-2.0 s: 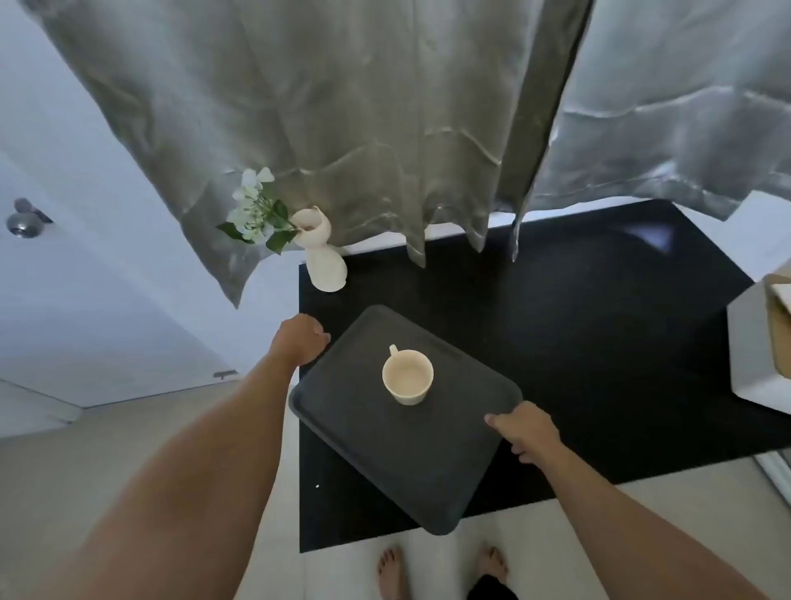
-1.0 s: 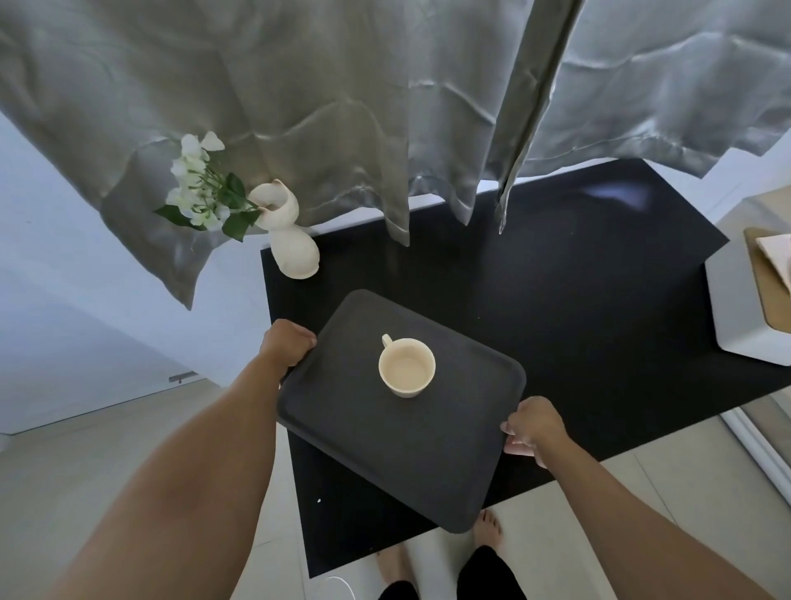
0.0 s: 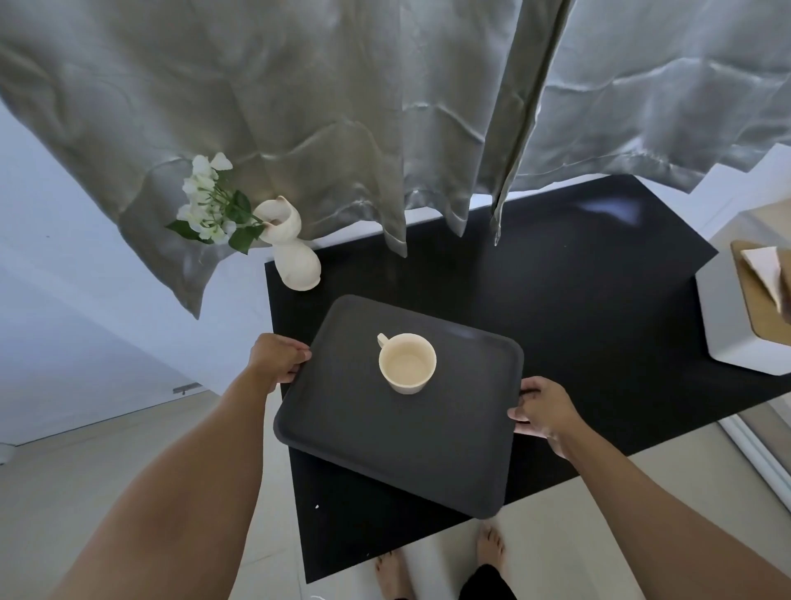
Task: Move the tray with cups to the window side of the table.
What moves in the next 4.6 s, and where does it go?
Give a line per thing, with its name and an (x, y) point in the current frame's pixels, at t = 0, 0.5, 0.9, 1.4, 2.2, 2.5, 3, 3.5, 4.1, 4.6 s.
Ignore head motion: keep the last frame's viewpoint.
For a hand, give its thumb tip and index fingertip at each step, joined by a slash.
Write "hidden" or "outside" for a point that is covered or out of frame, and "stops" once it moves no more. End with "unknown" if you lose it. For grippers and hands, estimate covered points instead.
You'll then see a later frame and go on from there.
dark gray tray: (402, 402) (432, 360) (465, 329) (464, 302) (459, 274) (455, 268) (445, 264) stops
cream cup: (407, 362) (428, 322) (455, 294) (453, 274) (447, 249) (444, 244) (433, 242) stops
left hand: (308, 355)/(310, 353) (321, 338)/(324, 335) (353, 332)/(353, 329) (363, 313)/(364, 311) (371, 287)/(371, 285) (372, 280)/(374, 278) (365, 277)/(361, 277) (361, 275)/(362, 271) (367, 263)/(368, 270) (453, 262)/(431, 273)
right hand: (511, 417)/(511, 390) (542, 348)/(533, 329) (566, 294)/(550, 283) (549, 270)/(536, 258) (529, 241)/(519, 233) (523, 232)/(512, 227) (512, 227)/(502, 225) (506, 238)/(497, 231) (507, 225)/(507, 212) (558, 215)/(554, 209)

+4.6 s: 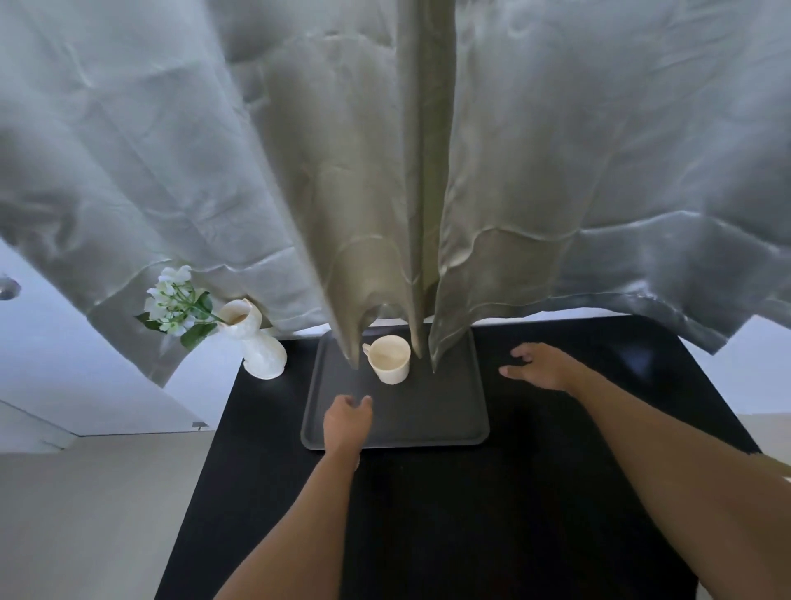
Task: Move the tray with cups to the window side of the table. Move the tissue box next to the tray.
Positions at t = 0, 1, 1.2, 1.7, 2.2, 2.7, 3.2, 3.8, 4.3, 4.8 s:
white tissue box with wooden lid: (755, 538) (755, 538) (755, 538) (746, 550) (728, 539) (674, 464) (592, 390) (558, 350) (545, 339) (540, 332)
left hand: (368, 397)/(354, 400) (633, 595)/(579, 575) outside outside outside (673, 494)/(675, 492) (547, 387)/(563, 389) (514, 334)/(528, 333) (506, 321)/(513, 319) (503, 315)/(509, 311)
right hand: (499, 370)/(512, 356) (764, 467)/(758, 445) outside/(789, 449) outside outside outside/(776, 430) (683, 370)/(668, 366) (632, 329)/(622, 328) (611, 314)/(604, 313) (602, 311)/(597, 309)

